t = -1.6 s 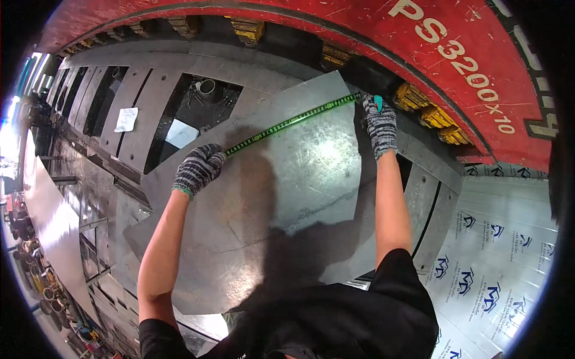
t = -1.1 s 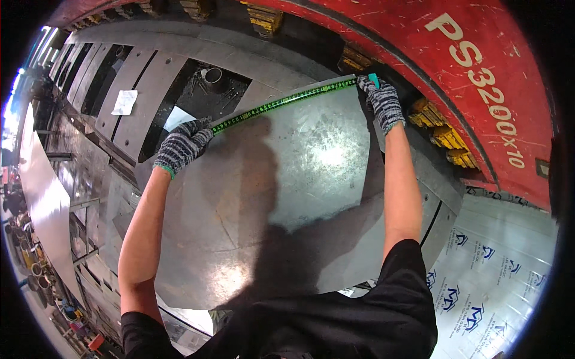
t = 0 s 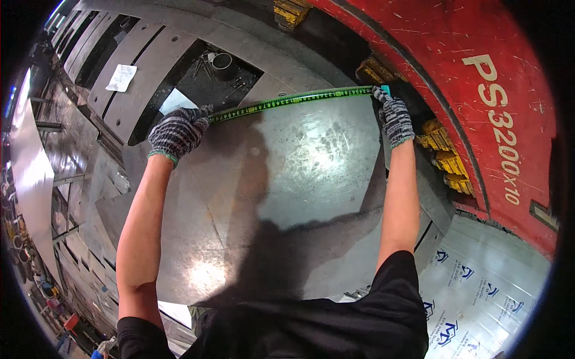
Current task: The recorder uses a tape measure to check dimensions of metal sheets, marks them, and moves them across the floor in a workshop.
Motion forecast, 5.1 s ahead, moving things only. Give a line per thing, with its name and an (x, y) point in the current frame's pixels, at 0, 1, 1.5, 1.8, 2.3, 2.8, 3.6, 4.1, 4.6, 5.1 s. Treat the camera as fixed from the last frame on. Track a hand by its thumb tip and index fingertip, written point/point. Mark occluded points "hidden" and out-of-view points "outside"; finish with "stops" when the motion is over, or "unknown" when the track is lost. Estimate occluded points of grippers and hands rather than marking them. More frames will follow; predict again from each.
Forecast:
green tape measure: (283, 101) (280, 105) (273, 106) stops
teal marking pen: (385, 91) (403, 94) (347, 83) (315, 72) (311, 74) (312, 75) (311, 76) (312, 75) (325, 73) (323, 74)
right hand: (384, 105)/(374, 90) (393, 93)/(392, 95) (342, 87)/(335, 86) (301, 82)/(309, 80) (300, 83)/(305, 80) (300, 84)/(305, 82) (299, 84)/(301, 80) (305, 82)/(304, 82) (315, 75)/(314, 73) (315, 81)/(313, 68)

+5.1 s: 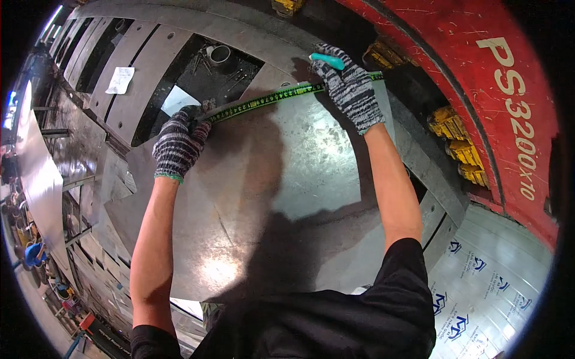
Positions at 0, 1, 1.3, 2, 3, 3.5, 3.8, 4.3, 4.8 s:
teal marking pen: (327, 61) (317, 75) (336, 58) (407, 90) (404, 79) (316, 56) (314, 59) stops
right hand: (319, 68)/(316, 55) (301, 86)/(299, 66) (327, 64)/(321, 54) (399, 85)/(403, 76) (396, 77)/(391, 67) (300, 68)/(311, 68) (298, 71)/(313, 70) (297, 74)/(308, 68) (297, 73)/(308, 66)

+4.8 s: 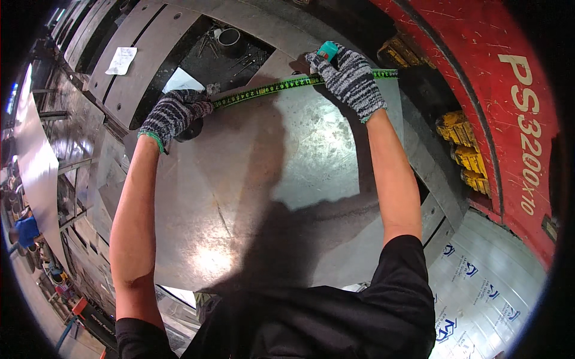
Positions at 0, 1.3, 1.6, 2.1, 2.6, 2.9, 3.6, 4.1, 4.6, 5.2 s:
green tape measure: (283, 86) (290, 115) (127, 201) (119, 228) (120, 241) (112, 250) (79, 208) (162, 205) (162, 206) (216, 214)
teal marking pen: (326, 52) (440, 157) (419, 220) (414, 217) (420, 209) (416, 207) (420, 201) (412, 254) (369, 252) (358, 254)
notched gray steel sheet: (272, 180) (272, 180) (264, 181) (256, 184) (245, 187) (241, 187) (234, 157) (253, 170) (246, 155) (234, 147)
left hand: (209, 109)/(206, 103) (197, 172)/(195, 166) (147, 253)/(149, 251) (147, 263)/(151, 265) (148, 266)/(152, 268) (139, 271)/(144, 276) (107, 235)/(113, 238) (141, 271)/(144, 269) (181, 261)/(189, 257) (179, 276)/(184, 274)
right hand: (310, 61)/(321, 56) (428, 155)/(431, 143) (410, 212)/(414, 205) (406, 212)/(409, 205) (413, 206)/(413, 198) (410, 202)/(409, 199) (412, 195)/(413, 187) (410, 246)/(404, 242) (360, 245)/(356, 248) (351, 253)/(345, 251)

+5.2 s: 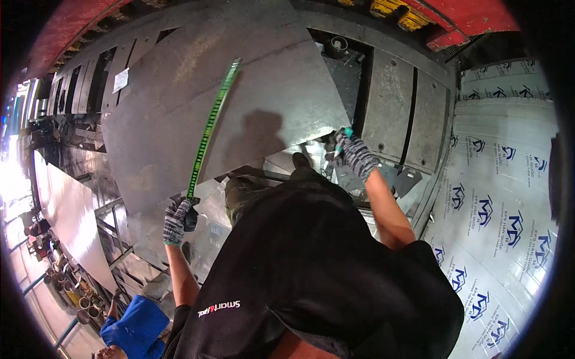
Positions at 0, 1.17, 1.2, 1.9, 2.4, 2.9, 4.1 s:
green tape measure: (207, 135) (280, 145) (280, 144) (281, 142) (271, 146) (268, 147) (267, 147)
teal marking pen: (348, 133) (363, 109) (362, 108) (369, 110) (319, 125) (304, 128) (305, 130)
left hand: (190, 201)/(196, 202) (225, 172)/(221, 168) (225, 171)/(221, 168) stops
right hand: (340, 134)/(335, 136) (350, 117)/(352, 117) (350, 117)/(352, 117) (360, 110)/(356, 110) (308, 139)/(312, 137) (293, 138)/(294, 136) (295, 138)/(294, 136)

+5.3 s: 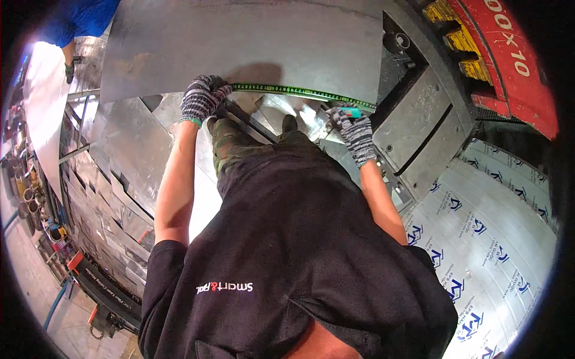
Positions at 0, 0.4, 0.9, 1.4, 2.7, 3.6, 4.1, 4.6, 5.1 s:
green tape measure: (295, 91) (292, 91) (294, 91) (299, 92) (283, 89) (283, 90) (286, 90) (296, 90) (219, 44)
teal marking pen: (351, 113) (321, 116) (303, 115) (406, 102) (330, 92) (329, 93) (342, 101) (402, 109) (394, 81)
left hand: (225, 86)/(220, 83) (226, 86)/(220, 84) (226, 86)/(220, 83) (226, 87)/(221, 86) (227, 86)/(223, 84) (227, 86)/(222, 85) (227, 86)/(222, 84) (229, 97)/(224, 92) (189, 106)/(193, 103)
right hand: (335, 113)/(333, 112) (309, 121)/(312, 106) (293, 128)/(291, 122) (392, 95)/(387, 97) (316, 92)/(316, 92) (314, 92)/(315, 93) (330, 102)/(327, 103) (401, 105)/(394, 104) (391, 72)/(385, 79)

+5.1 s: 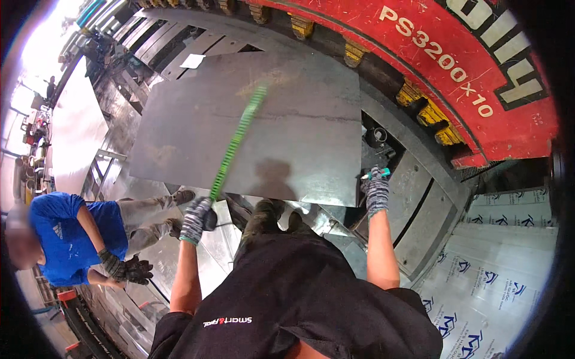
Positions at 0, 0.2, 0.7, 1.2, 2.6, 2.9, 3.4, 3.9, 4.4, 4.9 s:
green tape measure: (232, 151) (185, 145) (181, 140) (182, 163) (283, 94) (307, 75) (302, 68) (305, 73) (301, 78) (295, 77)
teal marking pen: (378, 173) (374, 169) (372, 168) (375, 193) (374, 169) (374, 173) (376, 175) (375, 167) (340, 80) (305, 74)
notched gray steel sheet: (253, 126) (254, 125) (253, 122) (257, 142) (266, 143) stops
left hand: (206, 201)/(209, 199) (184, 188)/(188, 192) (185, 181)/(188, 186) (185, 209)/(190, 215) (231, 106)/(231, 106) (260, 76)/(260, 76) (259, 66)/(253, 64) (256, 69)/(250, 68) (254, 76)/(251, 65) (255, 76)/(253, 71)
right hand: (375, 166)/(370, 174) (370, 161)/(364, 168) (369, 162)/(363, 168) (373, 185)/(367, 190) (369, 163)/(365, 165) (367, 167)/(366, 168) (367, 170)/(368, 173) (369, 160)/(367, 164) (335, 83)/(340, 76) (305, 76)/(311, 66)

